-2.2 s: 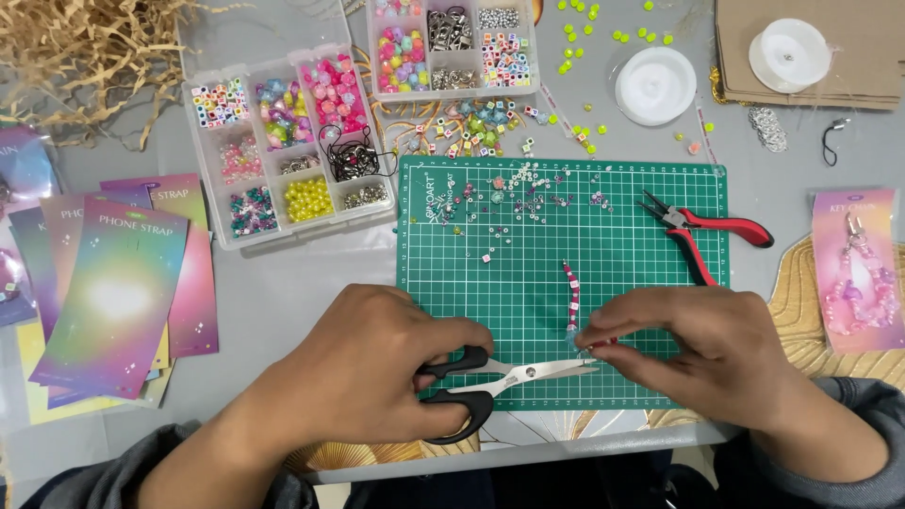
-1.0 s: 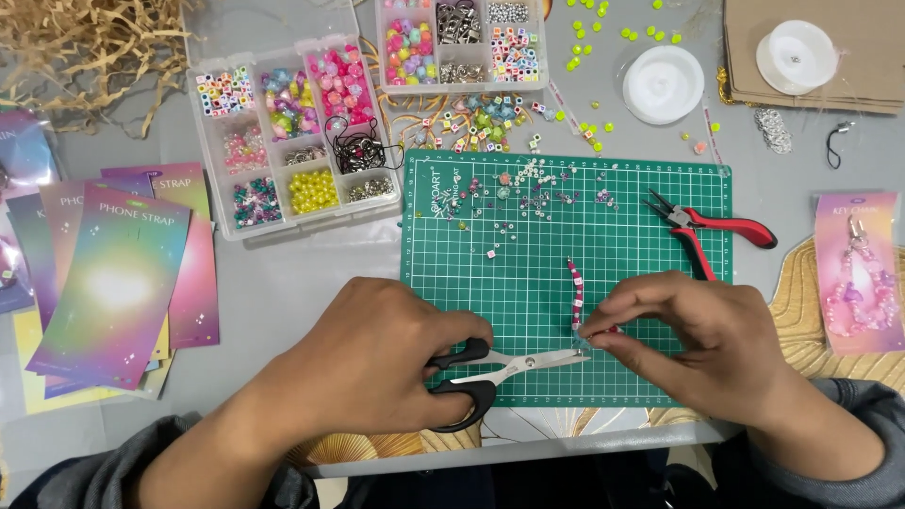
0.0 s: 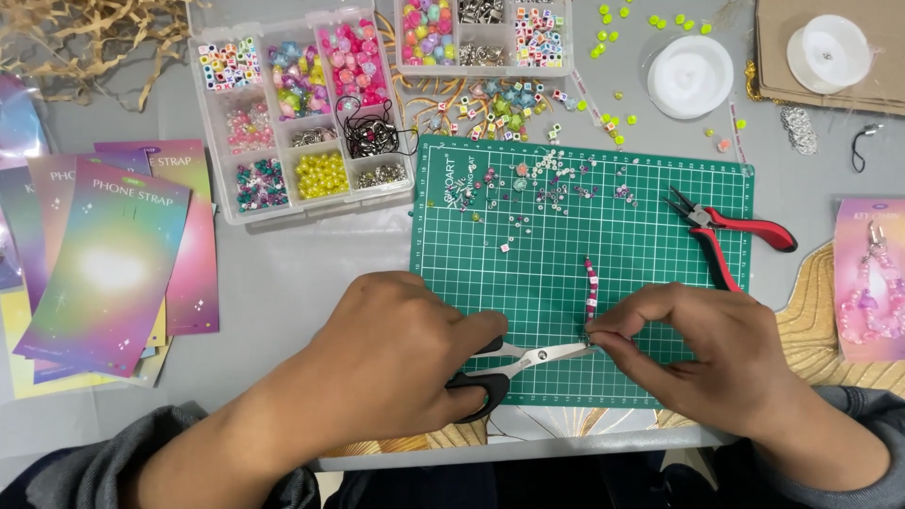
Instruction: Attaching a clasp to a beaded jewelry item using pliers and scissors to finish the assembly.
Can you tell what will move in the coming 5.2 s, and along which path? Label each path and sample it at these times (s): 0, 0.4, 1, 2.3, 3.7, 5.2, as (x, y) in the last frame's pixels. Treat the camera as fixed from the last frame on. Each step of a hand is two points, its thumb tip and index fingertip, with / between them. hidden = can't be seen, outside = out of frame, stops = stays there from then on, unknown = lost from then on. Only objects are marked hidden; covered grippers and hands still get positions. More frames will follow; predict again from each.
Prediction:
black-handled scissors: (518, 359) (527, 360) (534, 354) (492, 315) (511, 318) (502, 311)
left hand: (485, 380)/(474, 341) (483, 372)/(503, 322) (495, 354)/(504, 319) (456, 337)/(480, 281) (463, 343)/(499, 286) (453, 335)/(490, 304)
right hand: (599, 342)/(617, 337) (613, 348)/(633, 330) (620, 352)/(616, 350) (546, 19)/(545, 5) (641, 262)/(632, 231) (660, 304)/(661, 321)

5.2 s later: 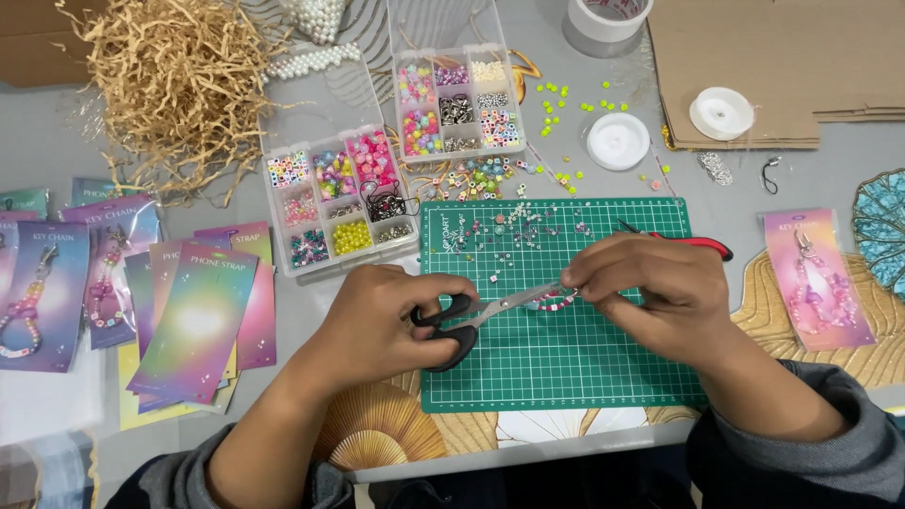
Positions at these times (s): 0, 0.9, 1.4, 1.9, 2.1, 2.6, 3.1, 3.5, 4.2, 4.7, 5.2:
black-handled scissors: (484, 311) (488, 305) (454, 319) (448, 312) (448, 316) (449, 294) (419, 323) (424, 315) (376, 322) stops
red-handled pliers: (682, 242) (682, 242) (682, 242) (682, 242) (682, 242) (682, 242) (682, 242) (682, 242) (682, 242) (682, 242) (658, 273)
pink and blue beaded strand: (553, 304) (553, 304) (520, 310) (508, 316) (515, 306) (531, 306) (543, 303) (543, 301) (535, 317) (546, 312) (532, 312)
left hand: (451, 334)/(473, 305) (490, 335)/(494, 288) (511, 302)/(480, 291) (509, 301)/(480, 287) (507, 303)/(481, 290) (423, 326)/(438, 282) (371, 334)/(388, 322) (382, 337)/(402, 288) (525, 310)/(520, 307) (522, 306)/(517, 313) (497, 295)/(491, 303)
right hand: (587, 287)/(588, 297) (579, 277)/(584, 267) (522, 301)/(522, 281) (521, 308)/(513, 298) (523, 305)/(514, 297) (561, 288)/(556, 294) (573, 280)/(583, 294) (575, 280)/(584, 291) (548, 303)/(557, 308) (574, 285)/(575, 271) (672, 305)/(665, 262)

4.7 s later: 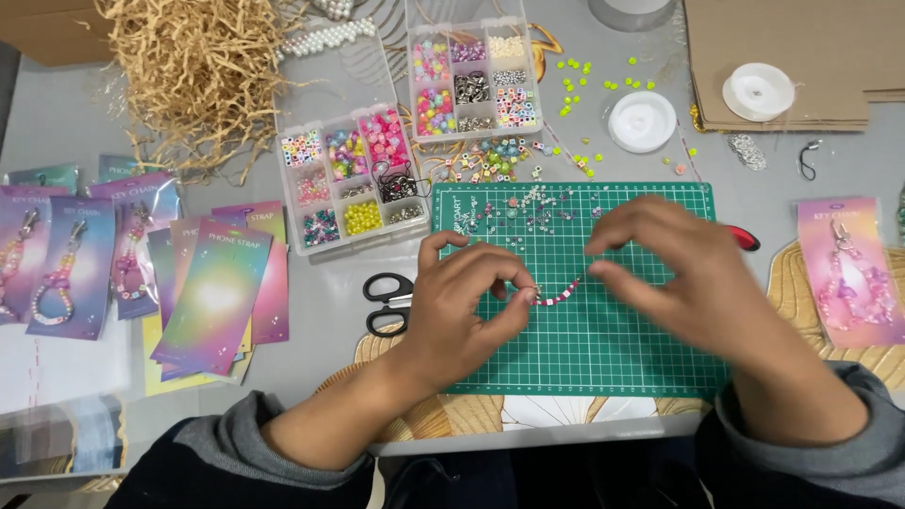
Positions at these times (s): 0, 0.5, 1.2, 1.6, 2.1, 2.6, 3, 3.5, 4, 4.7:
red-handled pliers: (738, 238) (679, 260) (625, 313) (615, 308) (619, 306) (628, 295) (628, 290) (617, 299) (589, 290) (585, 292)
pink and blue beaded strand: (557, 297) (542, 295) (547, 298) (543, 300) (544, 301) (543, 302) (545, 299) (534, 313) (518, 302) (502, 297)
left hand: (532, 289)/(525, 297) (507, 277)/(500, 285) (509, 288)/(502, 292) (511, 290)/(504, 295) (509, 290)/(502, 295) (509, 289)/(502, 296) (507, 291)/(501, 295) (511, 295)/(503, 300) (514, 317)/(511, 314) (509, 309)/(507, 309)
right hand: (587, 270)/(588, 255) (691, 293)/(687, 249) (628, 330)/(637, 321) (620, 327)/(627, 317) (625, 325)/(621, 307) (633, 310)/(626, 300) (633, 307)/(632, 294) (626, 315)/(606, 302) (593, 307)/(575, 292) (589, 312)/(569, 284)

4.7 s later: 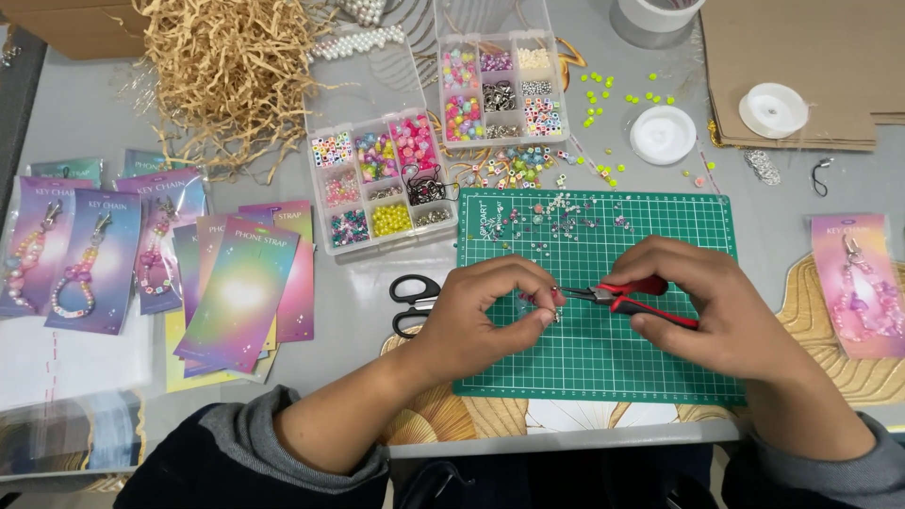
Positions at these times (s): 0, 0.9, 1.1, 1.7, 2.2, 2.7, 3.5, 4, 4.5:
red-handled pliers: (622, 297) (643, 297) (636, 248) stops
pink and blue beaded strand: (543, 300) (545, 301) (551, 305) (558, 296) (566, 305) (560, 303) (540, 309) (563, 315) (553, 316)
right hand: (627, 317)/(607, 289) (646, 313)/(630, 278) (588, 309)/(583, 287) (594, 314)/(601, 306) (583, 311)/(580, 298) (574, 313)/(582, 293) (561, 311)/(563, 304) (560, 311)/(566, 313) (570, 313)/(566, 301)

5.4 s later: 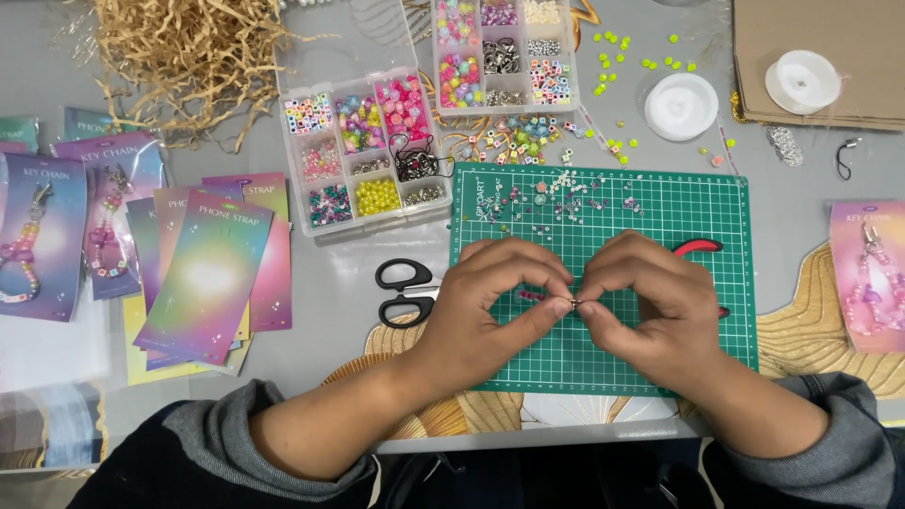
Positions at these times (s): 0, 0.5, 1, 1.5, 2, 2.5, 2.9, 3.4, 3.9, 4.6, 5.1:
black-handled scissors: (413, 291) (413, 291) (413, 291) (413, 291) (413, 291) (413, 291) (413, 291) (413, 291) (451, 290) (511, 300) (519, 311)
red-handled pliers: (682, 252) (682, 252) (682, 252) (663, 288) (641, 355) (628, 363) (620, 358) (655, 337) (711, 326) (684, 277) (671, 277)
pink and blue beaded strand: (544, 297) (544, 317) (534, 318) (528, 327) (529, 330) (527, 329) (524, 326) (565, 305) (606, 291) (588, 275) (584, 274)
left hand: (570, 304)/(566, 302) (571, 316)/(567, 313) (554, 311)/(551, 317) (547, 317)/(541, 324) (549, 318)/(536, 324) (543, 310)/(531, 326) (545, 312)/(531, 327) (499, 301)/(502, 276) (379, 301)/(422, 284) (478, 320)/(507, 282) (486, 324)/(516, 298)
right hand: (577, 299)/(580, 299) (582, 305)/(579, 304) (587, 310)/(589, 247) (671, 315)/(678, 256) (636, 377)/(631, 324) (628, 374)/(627, 325) (627, 373)/(628, 326) (666, 348)/(668, 311) (712, 334)/(712, 299) (672, 298)/(668, 262) (663, 307)/(658, 271)

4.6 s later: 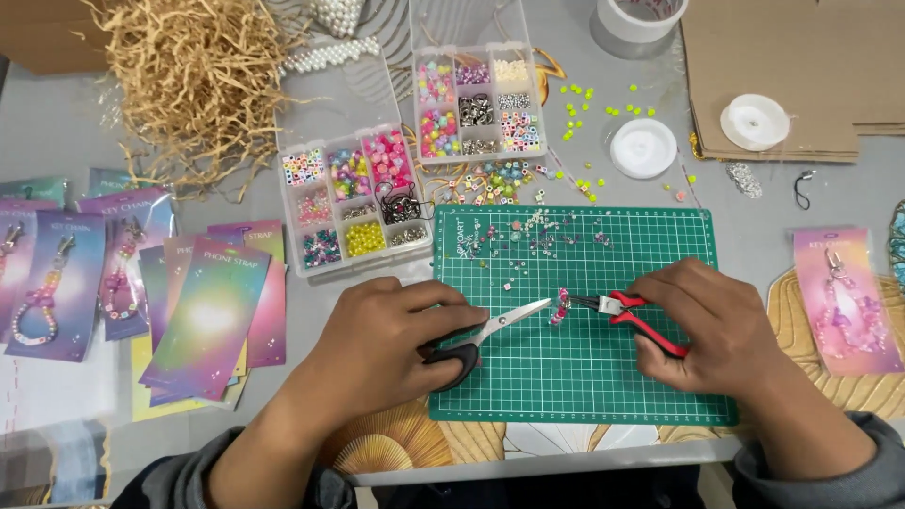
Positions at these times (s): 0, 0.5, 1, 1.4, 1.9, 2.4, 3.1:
black-handled scissors: (484, 332) (489, 343) (489, 341) (487, 348) (485, 368) (480, 378) (479, 381)
red-handled pliers: (624, 310) (616, 318) (611, 322) (605, 326) (601, 338) (601, 348) (602, 355)
pink and blue beaded strand: (560, 307) (557, 306) (544, 308) (533, 321) (533, 331) (533, 340) (532, 352)
left hand: (456, 352)/(481, 316) (462, 355)/(489, 330) (461, 360)/(484, 328) (467, 362)/(481, 338) (453, 389)/(480, 359) (450, 399)/(461, 382) (441, 404)/(484, 389)
right hand: (637, 327)/(632, 293) (630, 336)/(625, 302) (627, 336)/(620, 304) (620, 341)/(614, 309) (626, 340)/(612, 318) (616, 349)/(615, 322) (610, 366)/(619, 329)

